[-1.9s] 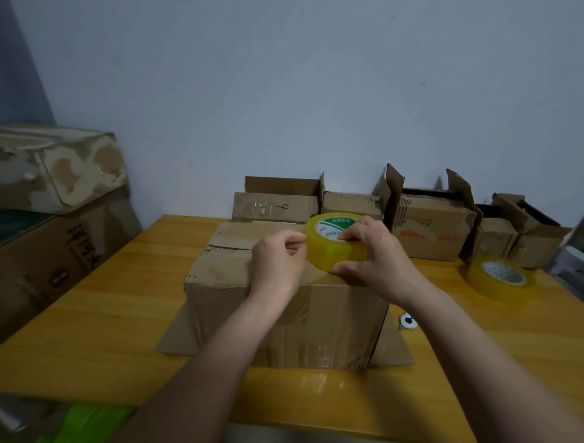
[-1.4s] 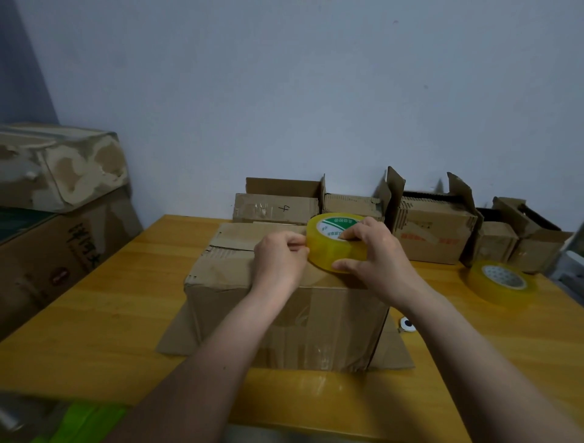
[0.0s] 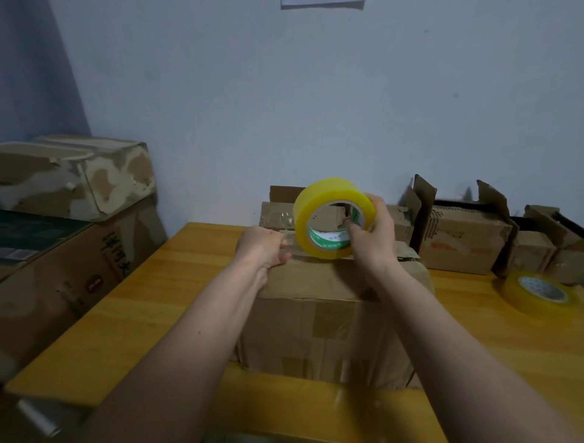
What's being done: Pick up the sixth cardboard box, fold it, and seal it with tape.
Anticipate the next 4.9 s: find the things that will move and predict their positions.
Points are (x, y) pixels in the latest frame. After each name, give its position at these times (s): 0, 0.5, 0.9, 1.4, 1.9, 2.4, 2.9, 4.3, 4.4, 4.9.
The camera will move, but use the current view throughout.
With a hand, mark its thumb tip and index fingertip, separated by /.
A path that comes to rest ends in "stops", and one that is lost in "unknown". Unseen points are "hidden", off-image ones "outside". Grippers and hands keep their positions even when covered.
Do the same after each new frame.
large brown cardboard box: (328, 309) (328, 309) (328, 309) (328, 309) (343, 307) (348, 303) (360, 310) (364, 308) (364, 307) (370, 310)
yellowish tape roll with green core: (334, 218) (329, 225) (306, 224) (306, 230) (317, 230) (335, 232) (383, 238) (482, 251) (482, 251) (493, 260)
left hand: (271, 239)/(280, 239) (232, 232)/(232, 238) (225, 248)/(228, 254) (262, 250)/(247, 229) (299, 309)/(272, 242) (315, 312)/(279, 243) (353, 284)/(308, 240) (368, 288)/(308, 246) (368, 287)/(308, 246) (372, 288)/(314, 247)
right hand: (351, 220)/(356, 194) (345, 219)/(350, 199) (325, 216)/(318, 188) (328, 219)/(321, 192) (331, 229)/(330, 214) (360, 228)/(355, 213) (403, 236)/(403, 219) (513, 245)/(502, 212) (517, 246)/(503, 213) (520, 249)/(503, 221)

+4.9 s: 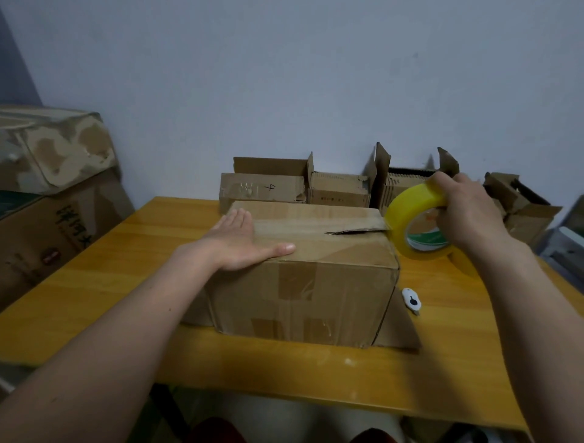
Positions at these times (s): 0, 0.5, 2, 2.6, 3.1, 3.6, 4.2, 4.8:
large brown cardboard box: (304, 272) (300, 272) (212, 243) (226, 238) stops
yellowish tape roll with green core: (423, 221) (424, 232) (230, 301) (242, 290) (242, 290) (243, 286) (252, 308) (249, 308)
small white box cutter: (412, 300) (412, 300) (412, 300) (362, 281) (308, 261) (232, 228) (224, 227) (228, 247)
left hand: (292, 248)/(251, 212) (293, 250)/(252, 214) (228, 237)/(240, 227) (256, 236)/(254, 216) (238, 227)/(234, 202) (250, 251)/(221, 250) (242, 273)/(228, 267) (234, 259)/(238, 267)
right hand: (445, 209)/(432, 182) (456, 227)/(441, 201) (225, 300)/(232, 277) (387, 301)/(402, 288) (305, 252)/(306, 253) (239, 215)/(247, 230) (231, 221)/(232, 223) (243, 252)/(235, 242)

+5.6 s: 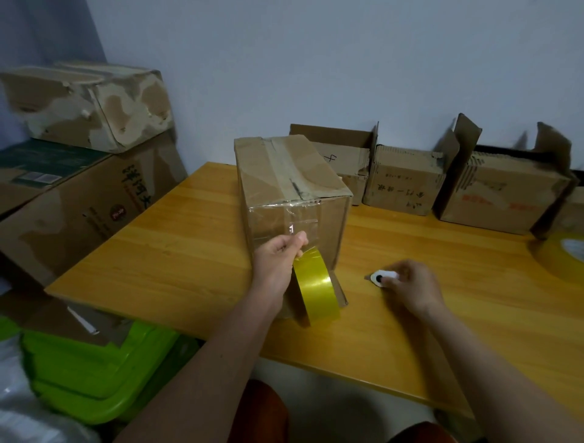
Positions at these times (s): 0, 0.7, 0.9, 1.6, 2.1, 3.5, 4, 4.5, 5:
large brown cardboard box: (292, 208) (292, 208) (292, 208) (292, 208) (292, 208) (289, 211) (276, 213) (281, 211) (270, 180)
yellowish tape roll with green core: (315, 285) (317, 300) (344, 310) (405, 317) (405, 315) (492, 325) stops
left hand: (304, 231)/(309, 244) (322, 249)/(326, 256) (348, 255)/(357, 268) (407, 284)/(376, 235) (412, 266)/(408, 265) (289, 219)/(280, 193) (288, 217)/(271, 196) (269, 209)/(272, 203) (248, 206)/(282, 202)
right hand: (383, 277)/(389, 269) (338, 205)/(340, 206) (353, 246)/(364, 259) (412, 258)/(424, 264) (414, 254)/(410, 258) (300, 216)/(317, 171) (306, 232)/(311, 188) (270, 169)/(268, 164) (259, 166)/(255, 169)

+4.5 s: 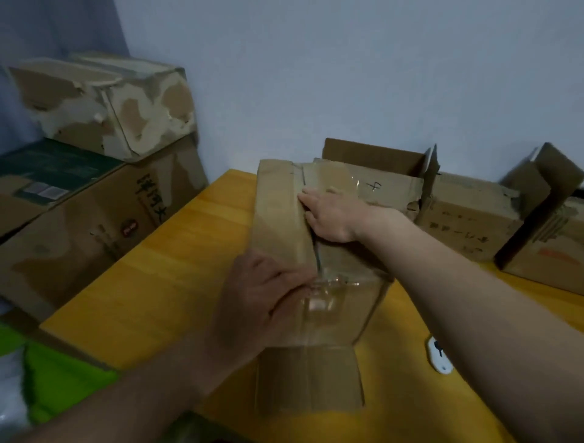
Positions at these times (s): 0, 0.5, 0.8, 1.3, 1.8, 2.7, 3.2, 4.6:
large brown cardboard box: (315, 260) (305, 226) (306, 230) (302, 232) (297, 253) (255, 247) (255, 201) (266, 202)
yellowish tape roll with green core: outside outside outside outside outside outside outside (506, 379)
left hand: (306, 280)/(309, 267) (280, 278)/(323, 270) (276, 302)/(312, 299) (286, 289)/(325, 268) (246, 297)/(301, 282) (221, 289)/(244, 260) (257, 227)/(257, 214) (413, 329)/(417, 304)
right hand: (306, 209)/(302, 197) (295, 217)/(289, 213) (269, 220)/(296, 219) (278, 199)/(302, 185) (286, 166)/(296, 173) (254, 177)/(262, 157) (262, 206)/(261, 190) (528, 408)/(504, 381)

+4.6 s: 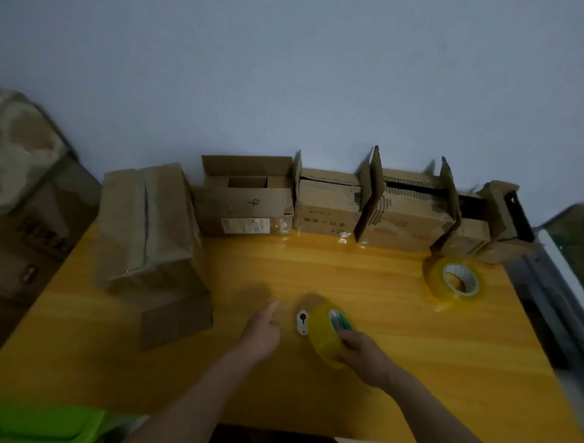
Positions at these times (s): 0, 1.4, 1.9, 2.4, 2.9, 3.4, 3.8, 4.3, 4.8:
large brown cardboard box: (153, 242) (153, 242) (153, 242) (153, 242) (153, 242) (153, 242) (153, 242) (153, 242) (114, 244)
yellowish tape roll with green core: (332, 334) (220, 264) (216, 267) (225, 256) (227, 251) (219, 250) (220, 260) (214, 265) (139, 308)
left hand: (270, 323)/(279, 300) (153, 280)/(158, 282) (120, 295)/(117, 302) (92, 288)/(94, 290) (82, 277)/(85, 278) (63, 269)/(69, 269) (83, 283)/(86, 278) (75, 282)/(82, 270) (101, 270)/(19, 274)
right hand: (330, 356)/(323, 341) (214, 269)/(219, 251) (232, 270)/(222, 246) (240, 259)/(223, 234) (235, 260)/(221, 228) (229, 254)/(214, 226) (227, 266)/(214, 237) (225, 284)/(214, 253) (130, 320)/(139, 281)

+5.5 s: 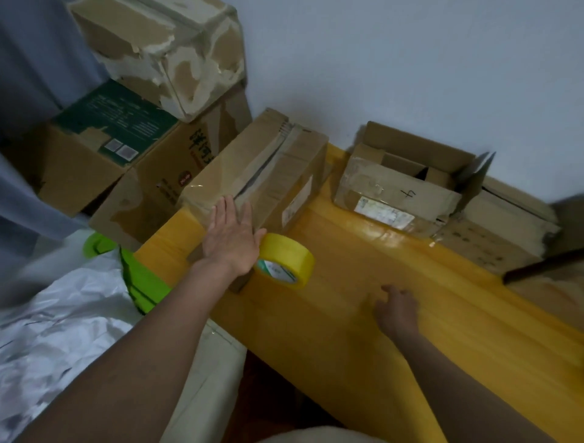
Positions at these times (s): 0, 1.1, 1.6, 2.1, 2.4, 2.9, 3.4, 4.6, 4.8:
large brown cardboard box: (260, 183) (267, 162) stops
yellowish tape roll with green core: (284, 260) (265, 271) (228, 235) (228, 234) (233, 243) (237, 239) (240, 243) (230, 246) (227, 247)
small white box cutter: hidden (270, 191) (218, 182) (215, 183) (218, 179) (221, 170) (225, 210) (266, 235) (266, 235)
left hand: (263, 224)/(244, 197) (251, 234)/(227, 229) (224, 195)/(211, 185) (233, 216)/(224, 214) (239, 225)/(222, 221) (231, 217)/(228, 221) (231, 220)/(227, 225) (227, 229)/(221, 231) (228, 234)/(218, 237)
right hand: (381, 301)/(385, 288) (268, 196)/(269, 193) (215, 183)/(224, 193) (214, 183)/(224, 193) (219, 181)/(224, 190) (223, 175)/(225, 177) (240, 219)/(234, 213) (220, 198)/(200, 173) (224, 192)/(209, 163)

